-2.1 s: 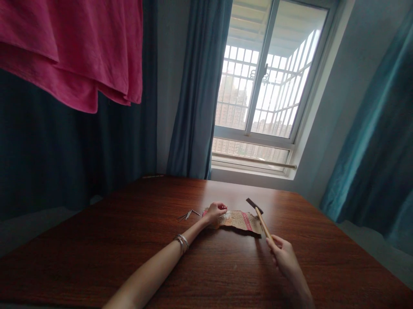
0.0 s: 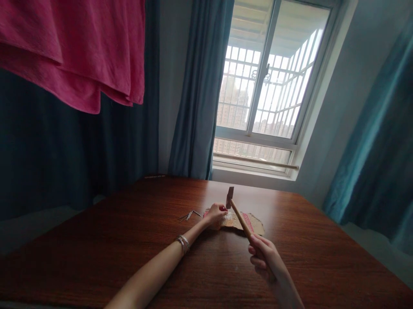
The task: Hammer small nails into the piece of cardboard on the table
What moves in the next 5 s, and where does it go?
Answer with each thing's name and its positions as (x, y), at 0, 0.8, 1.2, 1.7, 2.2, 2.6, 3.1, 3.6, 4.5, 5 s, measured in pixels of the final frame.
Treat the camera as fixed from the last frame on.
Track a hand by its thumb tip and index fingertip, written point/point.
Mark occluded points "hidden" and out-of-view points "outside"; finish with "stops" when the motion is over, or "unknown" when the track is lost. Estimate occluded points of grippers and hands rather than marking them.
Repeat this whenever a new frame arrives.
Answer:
wooden-handled hammer: (244, 225) (244, 223) (244, 227) (246, 224) (267, 232) (264, 234) stops
left hand: (227, 212)/(227, 212) (227, 212)/(228, 212) (228, 212)/(227, 213) (227, 212)/(228, 213) (227, 213)/(228, 212) (228, 212)/(228, 212) (227, 212)/(228, 212) (227, 212)/(228, 212) (203, 203)/(202, 204) (182, 218)/(182, 218)
right hand: (252, 234)/(252, 239) (251, 234)/(251, 238) (250, 235)/(249, 237) (253, 237)/(249, 236) (266, 246)/(270, 238) (264, 246)/(268, 240) (266, 248)/(266, 241) (269, 248)/(268, 245) (270, 246)/(271, 243) (269, 247)/(269, 246)

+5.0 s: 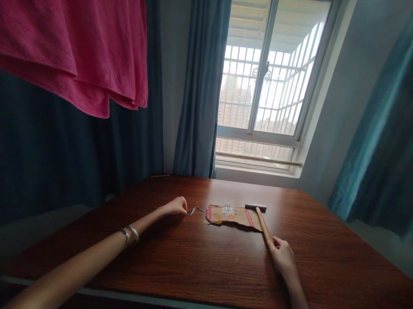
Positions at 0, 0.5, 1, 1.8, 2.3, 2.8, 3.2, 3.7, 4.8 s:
small metal nail: (186, 213) (188, 212) (225, 207) (231, 206) (231, 207) stops
left hand: (185, 213)/(186, 214) (187, 211)/(187, 212) (224, 208)/(223, 210) (220, 197)/(222, 196) (222, 190)/(227, 195) unknown
right hand: (269, 240)/(268, 239) (274, 237)/(275, 231) (230, 208)/(226, 209) (233, 203)/(231, 205) (232, 206)/(230, 206) (232, 206)/(230, 207) (232, 209)/(230, 210) (233, 211)/(230, 211) (271, 242)/(270, 244)

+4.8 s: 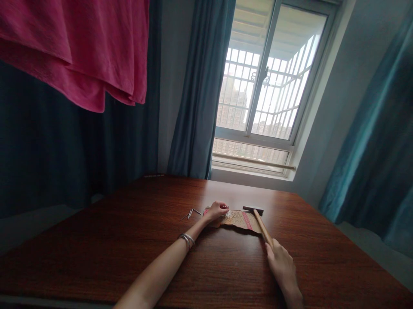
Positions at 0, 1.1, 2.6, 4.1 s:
wooden-handled hammer: (265, 233) (245, 228) (244, 225) (250, 223)
right hand: (269, 245)/(269, 247) (253, 245)/(250, 237) (252, 240)/(248, 232) (257, 241)/(256, 232)

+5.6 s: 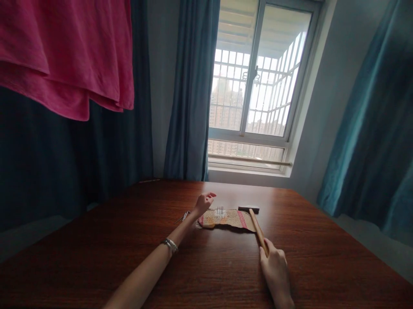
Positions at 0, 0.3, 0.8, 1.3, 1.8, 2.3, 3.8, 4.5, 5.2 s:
small metal nail: (185, 215) (185, 215) (178, 220) (196, 214) (215, 208) (223, 203) (225, 211) stops
left hand: (212, 199)/(216, 197) (188, 203)/(190, 203) (176, 222)/(175, 222) unknown
right hand: (264, 248)/(265, 239) (264, 250)/(263, 241) (264, 251)/(263, 241) (263, 246)/(265, 237) (216, 208)/(212, 209) (223, 204)/(221, 203) (226, 210)/(224, 211) (251, 217)/(250, 212) (263, 242)/(264, 247)

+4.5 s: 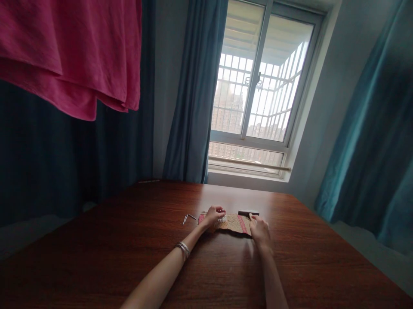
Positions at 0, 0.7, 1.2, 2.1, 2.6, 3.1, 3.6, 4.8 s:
wooden-handled hammer: (259, 238) (259, 235) (251, 223) (241, 227) (240, 222) (240, 226) (244, 225) (261, 241)
left hand: (225, 214)/(226, 213) (225, 214)/(226, 214) (224, 214)/(225, 214) (224, 214)/(225, 215) (224, 214)/(224, 216) (224, 214)/(225, 216) (224, 215)/(225, 216) (215, 209)/(221, 205)
right hand: (252, 222)/(251, 217) (264, 248)/(264, 253) (259, 238)/(257, 231) (250, 241)/(246, 233) (249, 238)/(244, 231) (249, 239)/(244, 232) (253, 242)/(251, 234) (266, 259)/(266, 251)

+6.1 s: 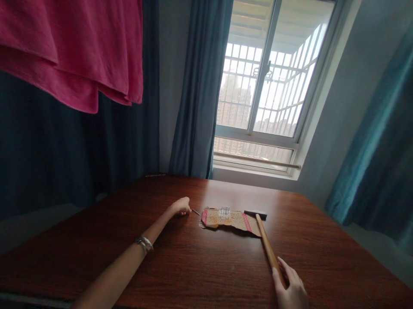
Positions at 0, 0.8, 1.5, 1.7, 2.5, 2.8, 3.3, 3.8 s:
small metal nail: (189, 212) (225, 204) (230, 200) (231, 206) (230, 211) stops
left hand: (188, 214)/(186, 213) (225, 202)/(225, 205) (230, 198)/(230, 199) (225, 192)/(227, 195) (228, 200)/(228, 203) (231, 207)/(231, 205) (231, 210)/(231, 209) (231, 211)/(231, 211)
right hand: (276, 269)/(278, 261) (239, 219)/(237, 213) (231, 201)/(228, 200) (232, 204)/(231, 203) (231, 209)/(229, 208) (231, 210)/(228, 210) (232, 213)/(229, 212) (245, 213)/(243, 208)

